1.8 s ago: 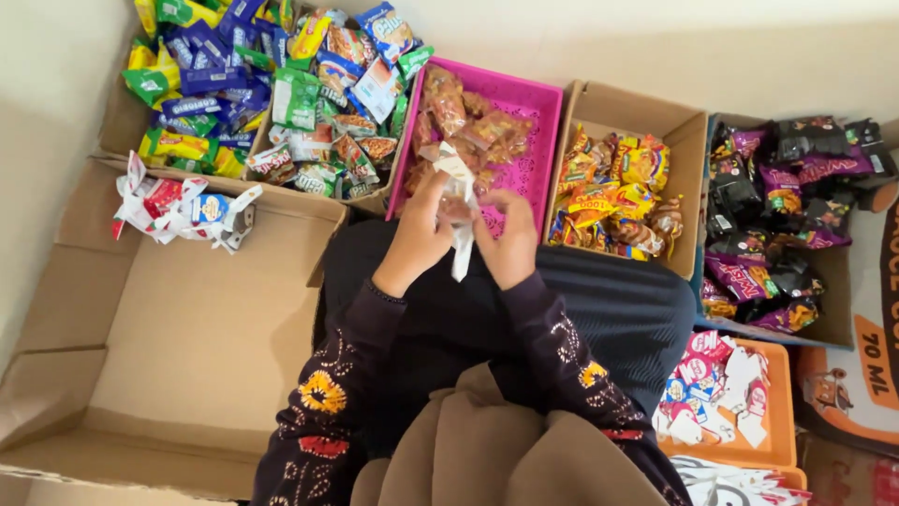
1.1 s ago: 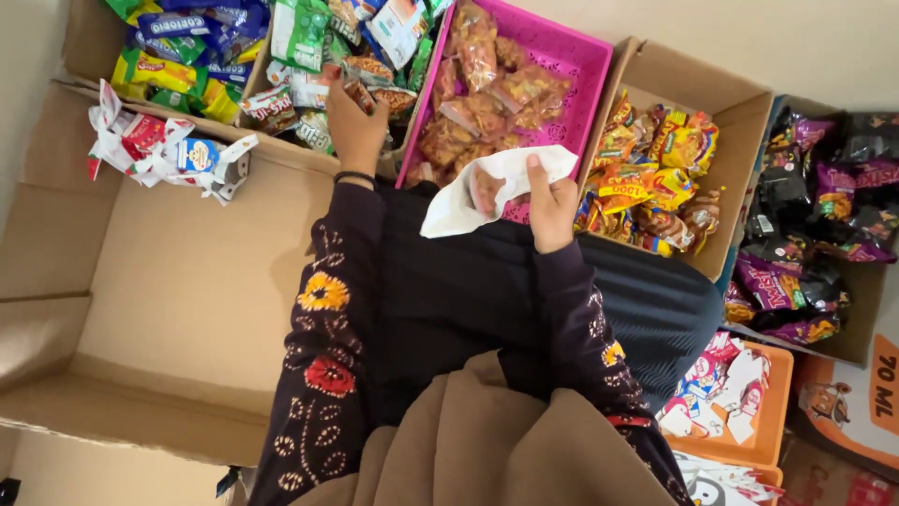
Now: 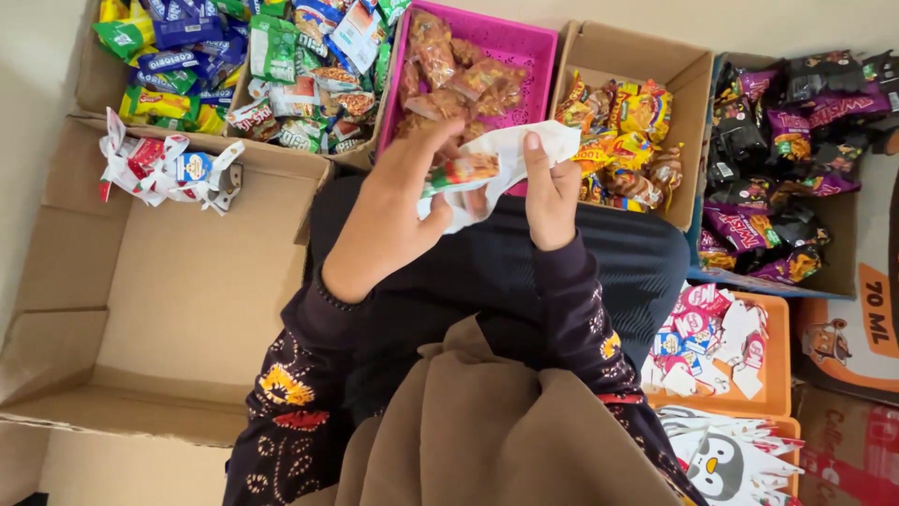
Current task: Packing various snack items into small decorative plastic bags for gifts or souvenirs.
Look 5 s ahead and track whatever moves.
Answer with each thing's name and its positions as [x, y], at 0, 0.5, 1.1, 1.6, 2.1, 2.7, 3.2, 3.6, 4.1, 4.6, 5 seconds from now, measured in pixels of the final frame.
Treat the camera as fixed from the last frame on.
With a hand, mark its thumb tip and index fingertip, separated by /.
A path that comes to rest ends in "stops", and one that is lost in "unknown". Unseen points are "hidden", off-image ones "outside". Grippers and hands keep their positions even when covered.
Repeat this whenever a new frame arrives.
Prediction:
white penguin gift bag: [494, 171] [484, 193] [465, 170] [450, 180] [434, 175] [451, 177] [455, 176] [455, 173] [478, 228] [508, 317] [558, 300]
brown, white and green snack packet: [461, 173] [456, 195] [440, 201] [423, 204] [385, 197] [424, 191] [421, 186] [432, 182] [457, 253] [538, 293] [613, 330]
yellow and green wafer packet: [209, 121] [209, 121] [209, 121] [209, 121] [209, 121] [233, 129] [251, 136] [266, 141] [413, 260] [495, 311] [542, 303]
left hand: [437, 195]/[462, 127] [448, 201]/[481, 190] [452, 205]/[460, 197] [446, 222]/[442, 211] [403, 229]/[410, 199] [240, 144]/[237, 139] [240, 147]/[243, 153] [272, 176]/[243, 139] [402, 286]/[390, 253] [493, 329]/[480, 280] [561, 336]/[539, 285]
right hand: [534, 142]/[511, 155] [496, 163]/[480, 168] [478, 166]/[462, 190] [480, 151]/[454, 184] [475, 145]/[452, 161] [487, 128]/[472, 151] [495, 130]/[476, 150] [504, 127]/[487, 136] [513, 192]/[493, 212] [514, 291]/[505, 306] [569, 294]/[553, 306]

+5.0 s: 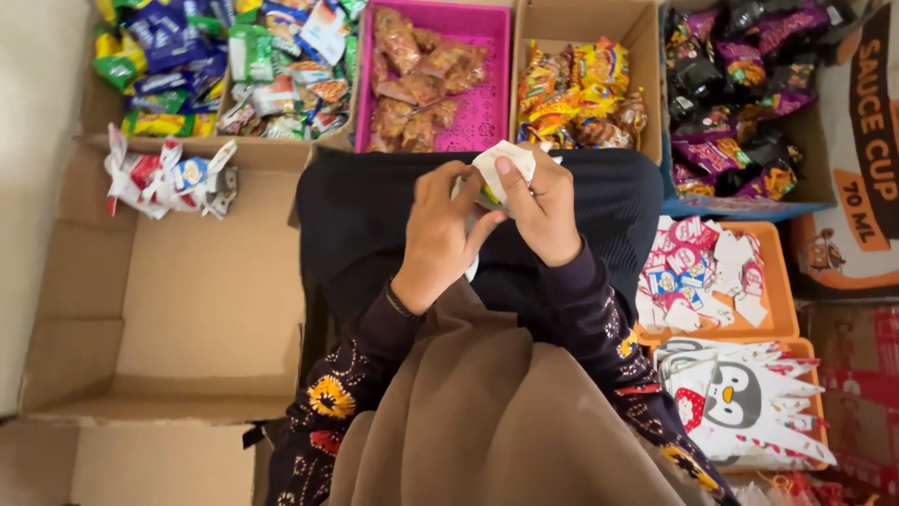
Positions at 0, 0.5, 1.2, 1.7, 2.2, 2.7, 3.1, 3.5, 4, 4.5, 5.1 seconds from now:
white penguin gift bag: [497, 176] [623, 190] [693, 204] [669, 212] [676, 211] [675, 207] [693, 218] [714, 230] [709, 234] [709, 223] [698, 230]
clear packet of brown snacks: hidden [601, 208] [637, 213] [656, 216] [657, 209] [651, 207] hidden hidden hidden hidden hidden
brown, white and green snack packet: [534, 178] [613, 197] [671, 209] [675, 216] [676, 209] [669, 209] hidden hidden hidden hidden hidden
yellow and green wafer packet: [490, 191] [642, 171] [700, 192] [718, 202] [726, 196] [716, 196] [720, 208] [738, 209] [738, 204] [740, 198] [726, 209]
pink and white gift tag: hidden hidden hidden hidden [710, 248] [731, 246] [815, 231] [840, 223] [825, 243] [813, 228] [792, 234]
left hand: [508, 211]/[482, 172] [570, 290]/[538, 171] [654, 240]/[671, 172] [667, 250]/[669, 204] [669, 234]/[678, 189] [657, 232]/[670, 186] [658, 239]/[667, 195] [652, 248]/[671, 206] [647, 248]/[683, 207] [647, 240]/[680, 198] [647, 250]/[679, 194]
right hand: [500, 159]/[494, 181] [682, 161]/[657, 198] [649, 243]/[688, 228] [819, 280]/[810, 272] [684, 256]/[695, 258] [710, 258]/[712, 260] [829, 246]/[832, 254] [826, 247]/[834, 256] [821, 247]/[826, 252] [806, 249]/[812, 258] [787, 246]/[796, 256]

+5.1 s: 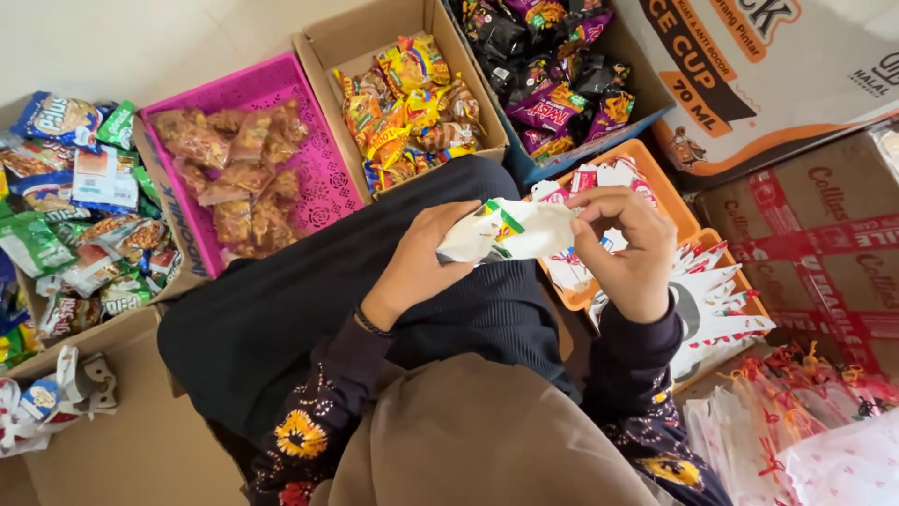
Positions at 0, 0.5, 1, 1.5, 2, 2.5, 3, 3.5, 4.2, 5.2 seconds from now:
white penguin gift bag: [506, 232] [506, 248] [497, 255] [488, 251] [515, 265] [494, 261] [496, 259] [496, 254] [407, 273] [273, 293]
yellow and green wafer packet: [501, 221] hidden hidden hidden hidden [493, 249] [504, 240] [504, 249] hidden hidden
pink and white gift tag: [573, 205] [543, 215] [526, 231] [514, 226] [543, 230] [540, 203] [541, 220] [560, 201] hidden [247, 257]
left hand: [480, 264]/[479, 202] [545, 262]/[534, 211] [527, 242]/[526, 217] [524, 238]/[520, 223] [538, 251]/[529, 233] [453, 314]/[418, 222] [470, 248]/[487, 226] [470, 234]/[484, 231] [405, 234]/[413, 224] [262, 290]/[244, 274]
right hand: [575, 218]/[584, 225] [540, 226]/[552, 218] [523, 235]/[527, 226] [531, 222]/[530, 219] [546, 224]/[549, 225] [552, 200]/[558, 204] [523, 239]/[533, 194] [523, 203]/[547, 190] [427, 239]/[410, 235] [305, 264]/[294, 274]

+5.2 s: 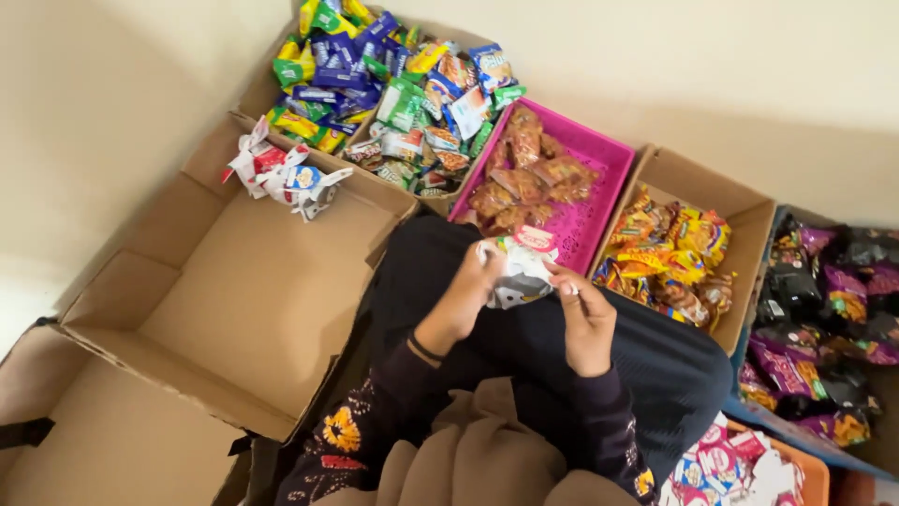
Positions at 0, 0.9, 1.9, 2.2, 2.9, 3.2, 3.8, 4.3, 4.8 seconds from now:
white penguin gift bag: [517, 274] [346, 210] [331, 209] stops
pink and white gift tag: [534, 240] [331, 189] [314, 181] stops
white penguin gift bag: outside outside outside outside outside outside [610, 323] [558, 288] [585, 294]
left hand: [512, 265]/[499, 241] [346, 218]/[323, 210] [448, 225]/[428, 225] [431, 219]/[418, 209] [430, 218]/[396, 209] [438, 221]/[410, 213] [575, 318]/[583, 280] [575, 302]/[564, 283] [536, 263]/[536, 261]
right hand: [563, 284]/[549, 281] [706, 361]/[719, 357] outside outside outside outside [651, 335]/[645, 307] [577, 311]/[599, 290] [625, 304]/[617, 303]

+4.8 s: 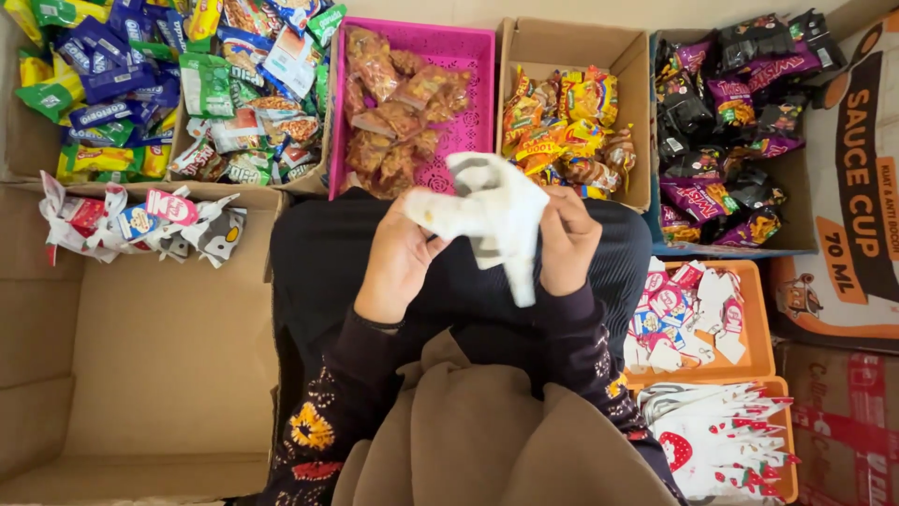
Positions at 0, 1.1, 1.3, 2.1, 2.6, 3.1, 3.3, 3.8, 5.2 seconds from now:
white penguin gift bag: [489, 214] [299, 156] [307, 151] [318, 139] [382, 142] [384, 129] [396, 131] [424, 142] [408, 166]
clear packet of brown snacks: hidden hidden hidden [420, 174] [431, 204] [483, 167] [458, 181] [435, 161] [402, 173]
left hand: [427, 201]/[429, 196] [291, 184]/[278, 150] [301, 176]/[285, 138] [318, 172]/[309, 143] [386, 180]/[361, 115] [375, 165]/[371, 101] [390, 168]/[387, 103] [421, 190]/[432, 138] [310, 131]/[298, 109]
right hand: [538, 202]/[529, 205] [444, 191]/[449, 185] [418, 190]/[431, 179] [441, 166]/[434, 163] [462, 197]/[424, 177] [480, 192]/[491, 151] [466, 198]/[475, 157] [428, 186]/[459, 151] [459, 117]/[449, 149]

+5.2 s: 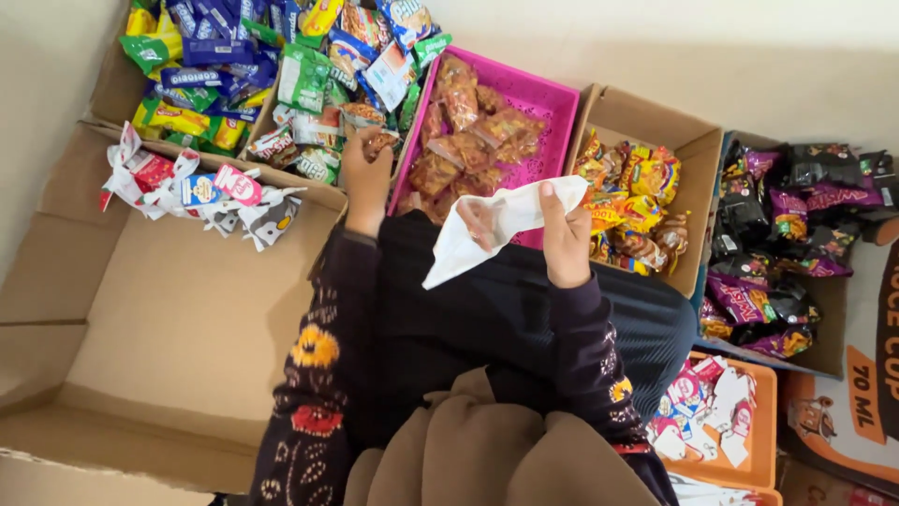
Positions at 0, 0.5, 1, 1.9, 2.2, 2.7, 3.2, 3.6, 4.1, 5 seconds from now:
white penguin gift bag: [494, 222] [495, 218] [501, 216] [477, 221] [462, 203] [467, 203] [468, 199] [460, 196] [472, 238] [567, 422]
clear packet of brown snacks: [478, 222] [481, 215] [486, 217] hidden hidden [447, 207] [452, 201] [445, 196] [432, 229] [551, 423]
orange-patterned snack packet: [377, 142] hidden hidden [439, 215] [445, 212] [455, 207] [457, 196] [453, 190] [453, 247] outside
yellow and green wafer packet: [178, 121] [178, 121] [178, 121] [178, 121] [178, 121] [178, 121] [203, 119] [234, 122] [431, 268] [612, 452]
left hand: [388, 154]/[385, 131] [376, 134]/[381, 134] [385, 149]/[376, 142] [446, 214]/[440, 208] [442, 220]/[423, 205] [264, 118]/[254, 113] [250, 121]/[242, 119] [251, 151]/[249, 138] [428, 288]/[416, 287] [521, 433]/[410, 368]
right hand: [547, 187]/[529, 213] [543, 177]/[525, 208] [555, 183]/[534, 208] [471, 229]/[468, 220] [435, 239]/[432, 229] [528, 180]/[517, 182] [524, 179]/[513, 180] [519, 173]/[505, 177] [515, 233]/[493, 250] [675, 423]/[633, 436]

